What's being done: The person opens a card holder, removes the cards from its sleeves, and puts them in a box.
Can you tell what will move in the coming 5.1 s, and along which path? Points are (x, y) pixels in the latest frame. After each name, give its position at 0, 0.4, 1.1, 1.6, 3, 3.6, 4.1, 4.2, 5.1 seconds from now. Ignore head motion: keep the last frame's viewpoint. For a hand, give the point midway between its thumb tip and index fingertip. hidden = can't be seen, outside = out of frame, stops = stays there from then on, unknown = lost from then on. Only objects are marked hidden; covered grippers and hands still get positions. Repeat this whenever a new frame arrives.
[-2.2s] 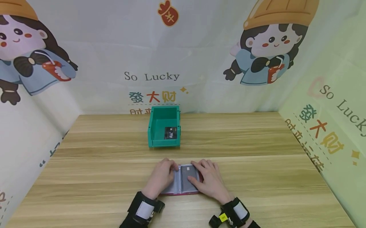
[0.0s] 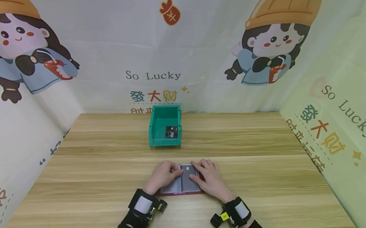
black chip card: (188, 179) (186, 179) (184, 178) (183, 178) (174, 175) (171, 160) (169, 145) (168, 142) (168, 128)
left hand: (177, 169) (175, 169) (174, 169) (173, 168) (168, 165) (163, 151) (161, 139) (161, 138) (163, 127)

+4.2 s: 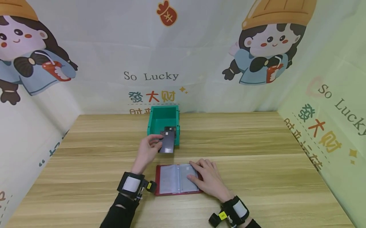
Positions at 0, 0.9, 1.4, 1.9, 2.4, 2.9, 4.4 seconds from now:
black chip card: (167, 142) (167, 129) (169, 127) (171, 130) (170, 131) stops
left hand: (160, 138) (161, 127) (162, 125) (164, 128) (165, 129) (166, 135) (172, 158)

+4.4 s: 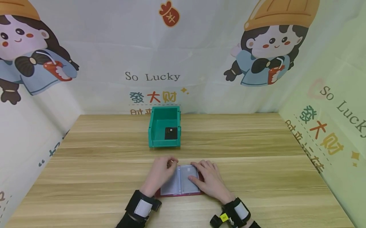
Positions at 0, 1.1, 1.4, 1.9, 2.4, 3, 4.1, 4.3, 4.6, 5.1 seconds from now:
left hand: (173, 159) (176, 169) (176, 169) (177, 166) (168, 169) (165, 163) (173, 167) stops
right hand: (185, 166) (188, 168) (188, 168) (182, 171) (180, 172) (186, 166) stops

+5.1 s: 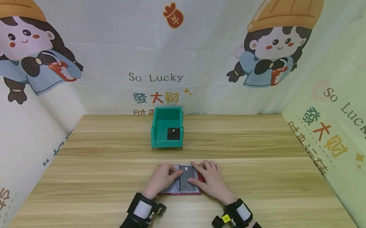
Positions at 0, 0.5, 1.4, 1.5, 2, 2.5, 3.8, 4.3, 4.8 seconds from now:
black chip card: (188, 179) (187, 178) (185, 179) (184, 179) (181, 178) (178, 178) (173, 176) (174, 175) (175, 170)
left hand: (177, 170) (176, 170) (176, 171) (175, 171) (172, 171) (170, 170) (166, 168) (166, 167) (167, 163)

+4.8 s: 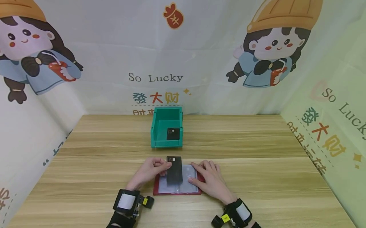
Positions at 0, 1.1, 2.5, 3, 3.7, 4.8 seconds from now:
black chip card: (174, 170) (169, 132) (174, 132) stops
left hand: (167, 163) (160, 127) (168, 134) (170, 137) (172, 133) (177, 166)

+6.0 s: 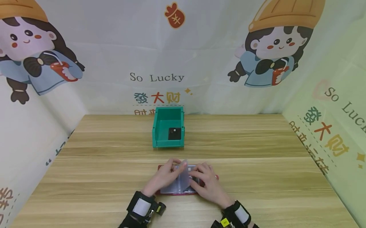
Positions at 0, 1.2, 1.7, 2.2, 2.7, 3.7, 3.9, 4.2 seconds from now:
left hand: (180, 160) (167, 160) (167, 165) (171, 167) (174, 168) stops
right hand: (184, 173) (186, 169) stops

